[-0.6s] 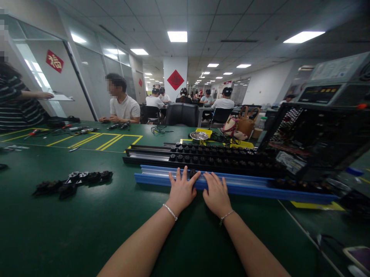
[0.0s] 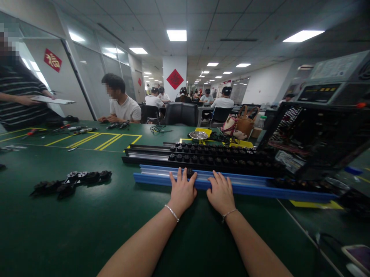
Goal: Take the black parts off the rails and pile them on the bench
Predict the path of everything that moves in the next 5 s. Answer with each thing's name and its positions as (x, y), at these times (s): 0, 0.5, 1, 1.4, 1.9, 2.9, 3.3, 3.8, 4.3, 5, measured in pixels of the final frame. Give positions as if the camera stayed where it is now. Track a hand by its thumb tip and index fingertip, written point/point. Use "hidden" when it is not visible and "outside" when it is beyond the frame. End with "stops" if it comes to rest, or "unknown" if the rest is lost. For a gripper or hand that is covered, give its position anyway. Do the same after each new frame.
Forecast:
small black plastic part: (190, 172) (187, 173) (182, 172) (178, 171) (173, 171) (164, 170) (160, 169) (154, 168) (148, 168) (143, 168)
left hand: (195, 188)/(196, 173) (197, 187)/(195, 172) (191, 179)/(189, 171) (186, 177)/(185, 171) (178, 174)/(180, 171) (169, 173)/(171, 170) (164, 172)/(167, 170) (159, 170)/(161, 169) (153, 169)/(155, 168) (148, 167)/(150, 167)

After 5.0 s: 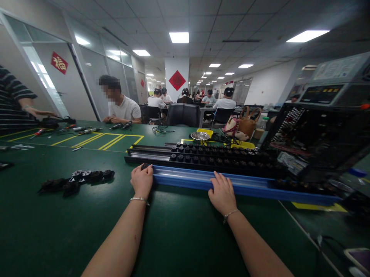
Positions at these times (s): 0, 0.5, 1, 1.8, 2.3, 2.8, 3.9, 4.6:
small black plastic part: (145, 167) (142, 166) (141, 166) (138, 166) hidden hidden (88, 185) (88, 185)
right hand: (213, 188)/(209, 182) (213, 188)/(209, 182) (213, 188)/(209, 182) (213, 189)/(210, 183) (213, 190)/(210, 183) (213, 190)/(210, 183) (258, 183)/(269, 175) (261, 184)/(263, 181)

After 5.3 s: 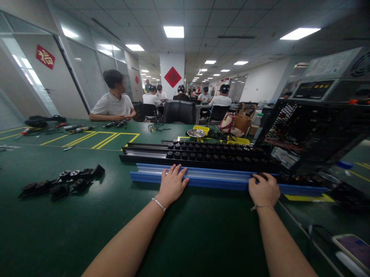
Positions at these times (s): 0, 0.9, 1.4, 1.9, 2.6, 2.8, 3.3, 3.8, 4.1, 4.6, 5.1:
small black plastic part: (261, 178) (256, 177) (253, 176) (252, 176) (249, 177) (248, 176) (245, 176) (242, 176) (241, 176) (239, 176) (236, 176)
right hand: (254, 179)/(253, 176) (250, 179)/(247, 175) (248, 179)/(244, 175) (246, 178)/(242, 176) (244, 178)/(239, 176) (242, 178)/(238, 176) (239, 177)/(235, 176) (236, 177)/(232, 176) (235, 178)/(230, 176) (232, 178)/(228, 176) (231, 179)/(226, 177)

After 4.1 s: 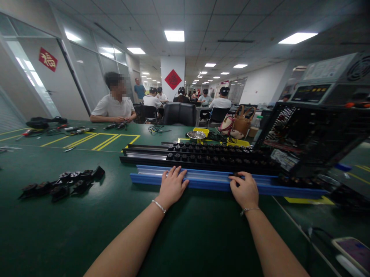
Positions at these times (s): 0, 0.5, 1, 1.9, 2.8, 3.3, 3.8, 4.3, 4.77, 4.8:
small black plastic part: (240, 178) (239, 178) (236, 178) (235, 178) (230, 178) (226, 177) (220, 176) (217, 176) (213, 176) (212, 176)
right hand: (234, 180)/(230, 178) (232, 180)/(228, 178) (231, 181)/(226, 179) (230, 180)/(227, 174) (225, 182)/(222, 174) (225, 182)/(223, 172) (221, 183)/(219, 172) (220, 184)/(217, 173) (216, 187)/(212, 173) (216, 187)/(211, 173)

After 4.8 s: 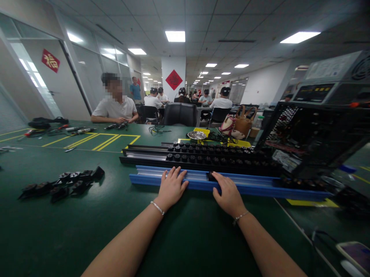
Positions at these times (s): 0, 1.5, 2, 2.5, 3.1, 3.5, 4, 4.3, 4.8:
small black plastic part: (212, 177) (199, 176) (193, 175) (192, 174) (187, 174) (186, 174) (181, 173) (176, 172) (173, 172)
left hand: (187, 182)/(187, 172) (193, 190)/(197, 173) (195, 191)/(199, 174) (193, 191)/(199, 175) (191, 189)/(193, 175) (189, 187)/(192, 173) (187, 186)/(187, 172) (187, 187)/(182, 171) (188, 181)/(178, 170)
right hand: (216, 188)/(212, 174) (206, 194)/(201, 178) (204, 194)/(196, 179) (210, 189)/(205, 175) (215, 189)/(211, 179) (217, 190)/(212, 180) stops

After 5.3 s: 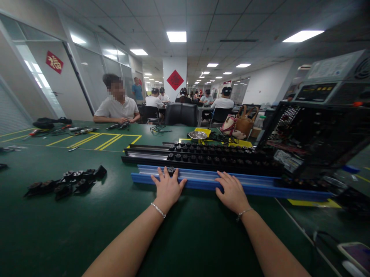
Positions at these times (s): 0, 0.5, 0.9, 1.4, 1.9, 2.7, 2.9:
small black plastic part: (171, 170) (168, 170) (166, 170) (166, 169) (161, 169) (155, 168) (152, 168)
left hand: (185, 179)/(176, 169) (182, 178)/(174, 168) (178, 176)/(172, 168) (173, 174)/(172, 170) (168, 172)/(168, 170) (160, 169)/(161, 170) (158, 169)/(159, 169)

